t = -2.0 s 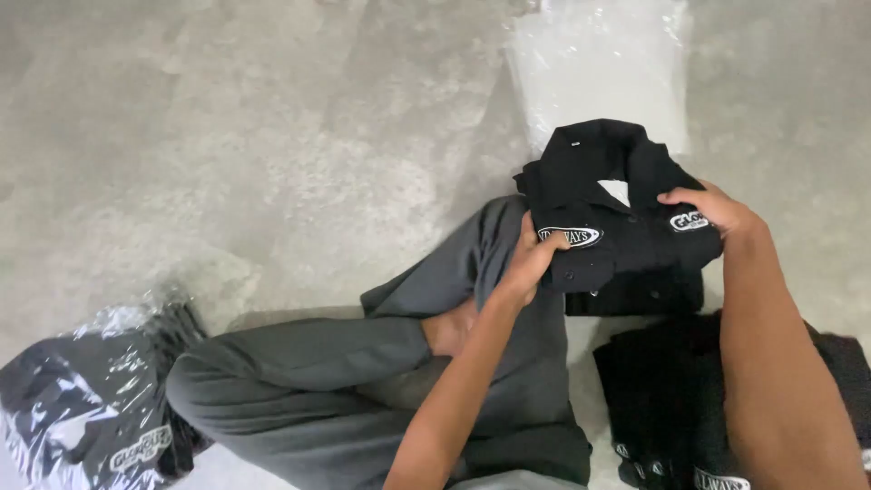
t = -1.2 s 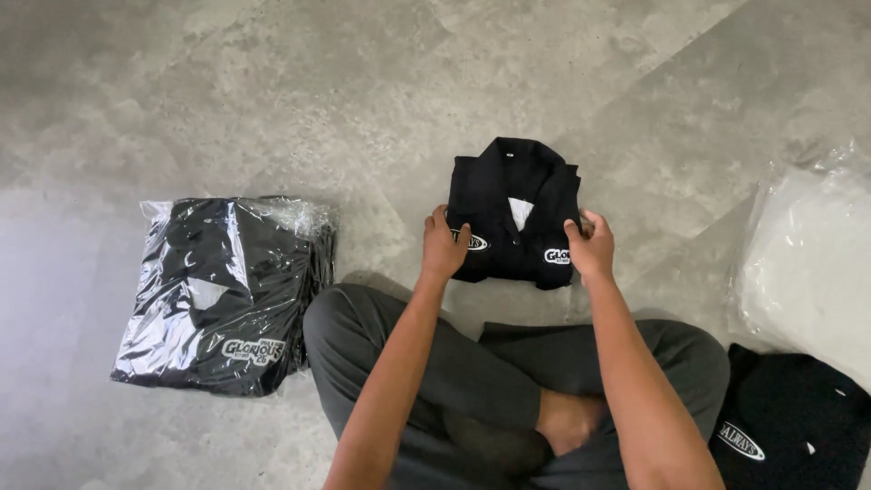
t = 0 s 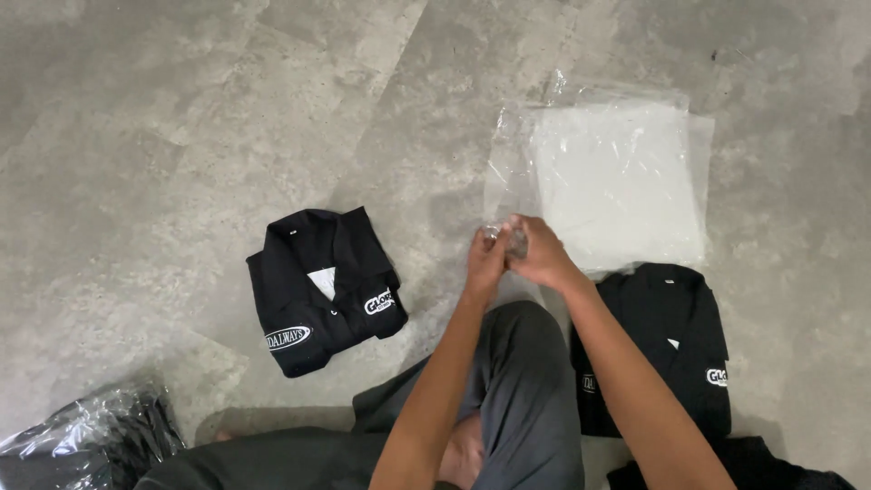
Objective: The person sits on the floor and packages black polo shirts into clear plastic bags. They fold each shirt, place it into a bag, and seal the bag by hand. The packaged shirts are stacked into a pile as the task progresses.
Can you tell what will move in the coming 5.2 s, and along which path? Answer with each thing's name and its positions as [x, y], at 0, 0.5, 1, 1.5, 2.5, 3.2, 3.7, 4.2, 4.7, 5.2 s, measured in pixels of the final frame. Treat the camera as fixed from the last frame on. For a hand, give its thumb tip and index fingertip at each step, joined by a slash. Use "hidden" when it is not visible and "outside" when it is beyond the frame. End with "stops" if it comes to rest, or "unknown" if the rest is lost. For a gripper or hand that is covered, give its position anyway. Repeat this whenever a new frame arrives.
clear plastic bag: [572, 191] [481, 178] [305, 231] [334, 268] [201, 285] [213, 279] [212, 278] [205, 280] [201, 254] [188, 235]
left hand: [507, 225]/[505, 228] [422, 228]/[397, 215] [234, 300]/[216, 292] [289, 333]/[277, 327] [278, 289]/[255, 266] [281, 286]/[256, 264] [277, 287]/[254, 266] [280, 285]/[263, 267] [198, 298]/[168, 278] [185, 291]/[176, 277]
right hand: [500, 257]/[515, 221] [582, 219]/[587, 213] [425, 271]/[426, 266] [400, 333]/[414, 311] [285, 255]/[289, 235] [300, 252]/[312, 225] [318, 221]/[317, 223] [298, 263]/[284, 227] [258, 230]/[268, 230] [271, 226]/[288, 228]

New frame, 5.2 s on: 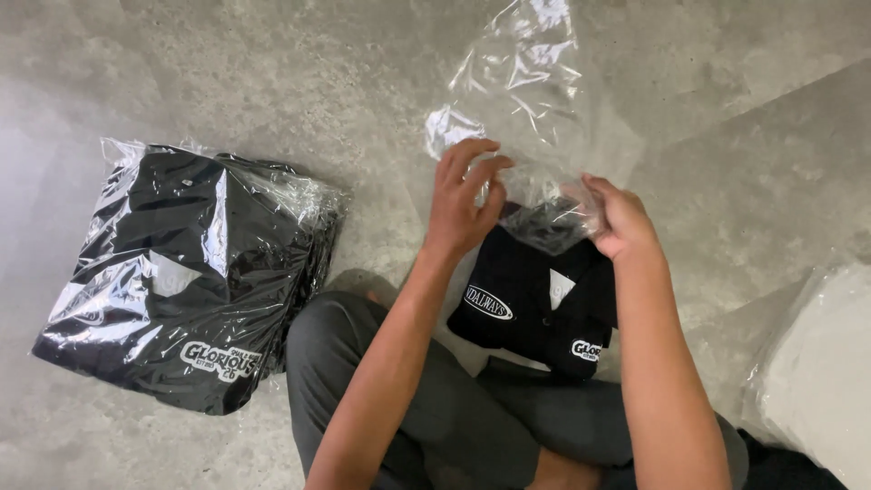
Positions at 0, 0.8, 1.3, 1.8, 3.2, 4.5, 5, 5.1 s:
clear plastic bag: [524, 122] [480, 155] [462, 149] [460, 150] [452, 157] [446, 155] stops
left hand: [494, 177]/[511, 163] [493, 205]/[474, 186] [458, 192]/[445, 169] [501, 194]/[502, 163] [515, 203]/[503, 167] [510, 202]/[494, 166] [489, 178]/[495, 142] [491, 177]/[494, 140]
right hand: [580, 172]/[582, 183] [524, 251]/[542, 245] [533, 254]/[543, 246] [519, 241]/[529, 237] [557, 214]/[565, 211] [532, 176]/[541, 178] [546, 178]/[548, 180] [552, 181]/[553, 183]

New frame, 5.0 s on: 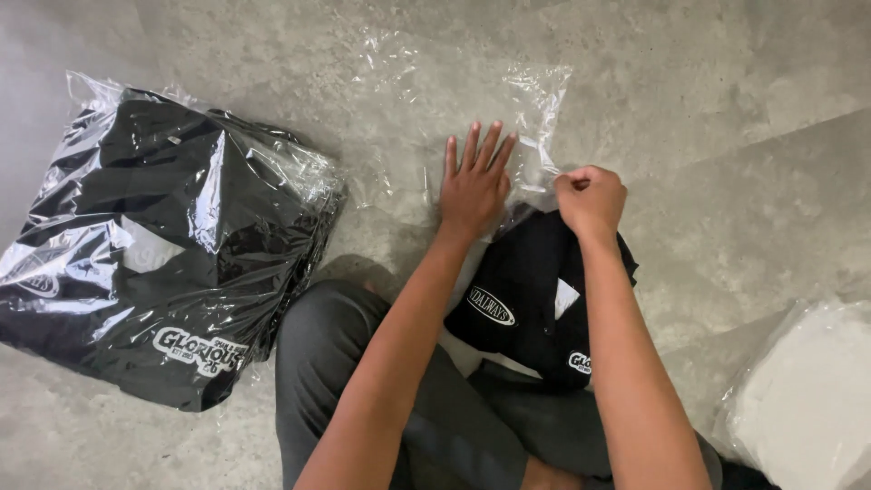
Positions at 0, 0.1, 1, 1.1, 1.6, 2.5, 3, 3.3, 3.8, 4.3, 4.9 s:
folded black polo shirt: [542, 297] [542, 297] [542, 297] [542, 297] [542, 297] [542, 297] [542, 302] [550, 303] [743, 206] [650, 254] [653, 257]
clear plastic bag: [456, 129] [457, 135] [459, 133] [462, 135] [457, 132] [460, 132] [444, 117] [443, 118] [446, 118] [456, 128] [481, 133]
left hand: [502, 172]/[515, 135] [505, 171]/[515, 133] [504, 168]/[514, 129] [504, 167]/[514, 129] [501, 167]/[514, 127] [525, 115]/[527, 70] [504, 156]/[504, 132] [495, 181]/[500, 150] [489, 187]/[497, 155] [485, 202]/[501, 170] [508, 205]/[520, 176]
right hand: [562, 180]/[563, 182] [568, 184]/[568, 186] [559, 115]/[560, 116] [577, 119]/[573, 126] [556, 99]/[561, 98] [602, 91]/[590, 94] [568, 274]/[585, 243] [585, 290]/[590, 274] [778, 258]/[770, 259] [689, 293]/[709, 282] [675, 272]/[684, 264]

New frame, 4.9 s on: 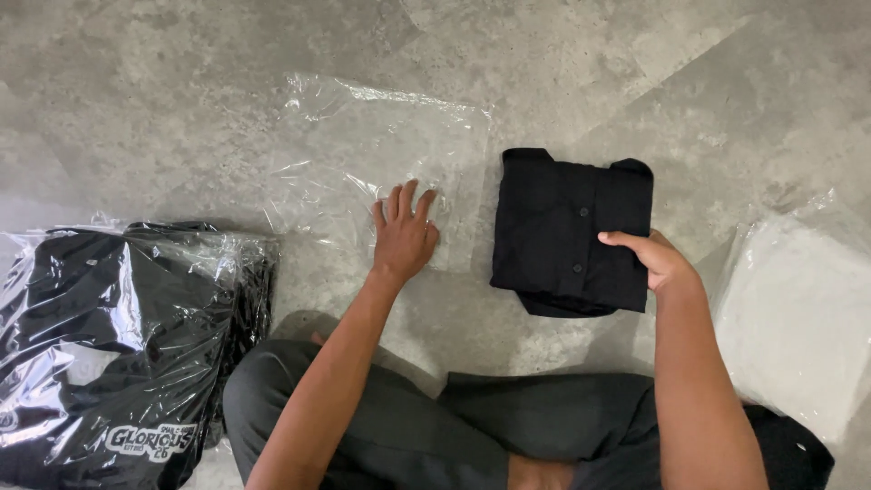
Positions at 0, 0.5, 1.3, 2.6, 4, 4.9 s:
folded black polo shirt: [572, 231] [549, 251] [518, 252] [533, 264] [525, 178] [504, 278]
clear plastic bag: [381, 170] [372, 185] [371, 182] [396, 178] [399, 158] [407, 165]
left hand: [428, 225]/[431, 196] [501, 261]/[471, 191] [495, 255]/[468, 189] [431, 234]/[432, 220] [455, 249]/[445, 222] [433, 201]/[437, 200]
right hand: [592, 240]/[607, 229] [569, 248]/[581, 215] [467, 297]/[532, 227] [533, 294]/[550, 238] [506, 216]/[515, 183] [500, 310]/[538, 256]

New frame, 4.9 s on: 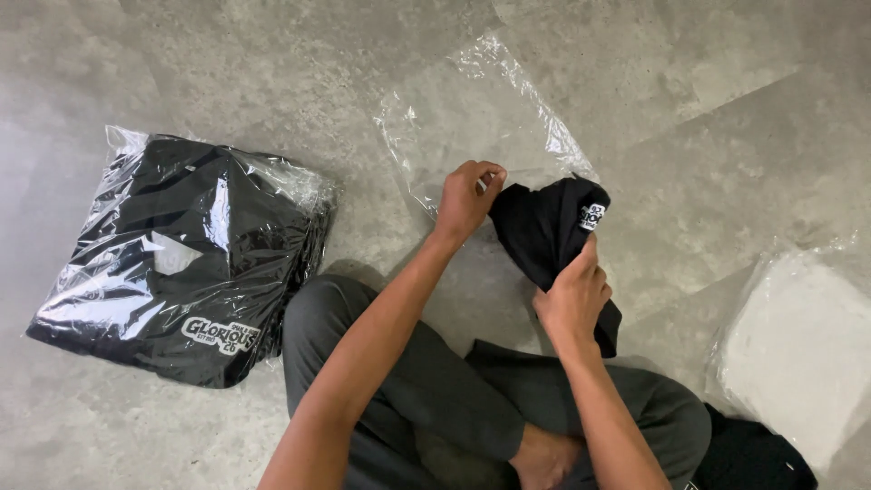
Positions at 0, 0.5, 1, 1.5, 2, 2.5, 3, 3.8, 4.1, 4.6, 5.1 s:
folded black polo shirt: [558, 252] [550, 255] [541, 226] [541, 204] [537, 190] [535, 192] [525, 177] [543, 142] [548, 152] [542, 128] [509, 123]
clear plastic bag: [483, 136] [493, 122] [506, 101] [495, 103] [489, 95] [513, 98] [504, 98] [533, 126] [539, 135] [532, 136] [509, 130]
left hand: [501, 173]/[502, 174] [536, 180]/[541, 171] [548, 187]/[547, 181] [555, 189]/[546, 193] [527, 202]/[531, 183] [501, 201]/[483, 194] [485, 213]/[493, 206] [484, 223]/[488, 228] [503, 234]/[506, 229] [504, 240]/[511, 229] [493, 236]/[493, 234]
right hand: [545, 283]/[595, 235] [529, 271]/[546, 224] [528, 245]/[561, 197] [528, 228]/[554, 196] [517, 217]/[556, 165] [512, 209]/[564, 167] [509, 183]/[520, 177] [529, 159]/[546, 146] [528, 162]/[542, 155] [526, 145]/[583, 99] [505, 97]/[567, 90]

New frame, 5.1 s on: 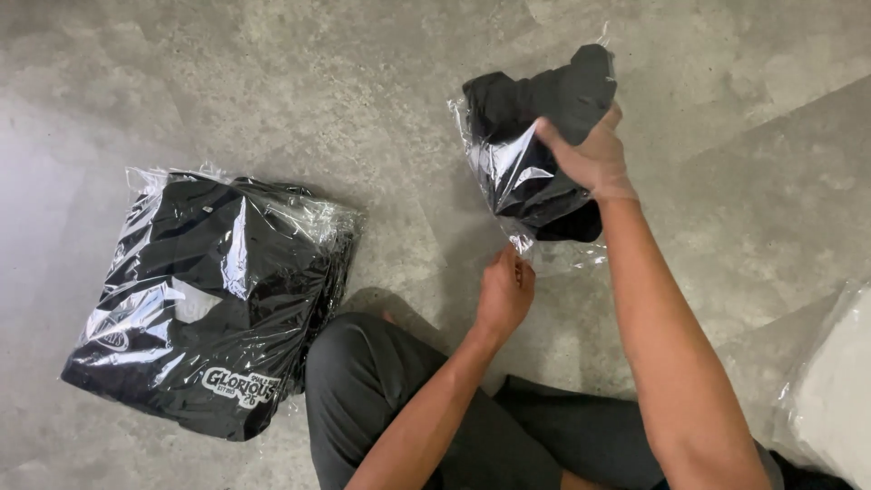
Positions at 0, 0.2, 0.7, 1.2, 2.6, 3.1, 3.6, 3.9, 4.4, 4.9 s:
folded black polo shirt: [542, 143] [547, 149] [549, 143] [536, 137] [563, 181] stops
clear plastic bag: [542, 152] [547, 160] [554, 161] [545, 156] [557, 204] [562, 202] [561, 200] [562, 194] [566, 185] [562, 183]
left hand: [524, 268]/[524, 265] [517, 267]/[514, 270] [511, 274]/[501, 252] [515, 278]/[503, 247] [476, 288]/[465, 267] [468, 299]/[494, 276] [469, 290]/[475, 289] [475, 286]/[468, 280] [481, 242]/[488, 238] [484, 230]/[466, 229]
right hand: [538, 118]/[609, 104] [600, 130]/[636, 104] [491, 184]/[539, 109] [484, 184]/[519, 102] [636, 301]/[634, 290] [642, 304]/[636, 296] [630, 307]/[639, 308] [633, 304]/[642, 302] [641, 264]/[647, 275] [630, 257]/[631, 259]

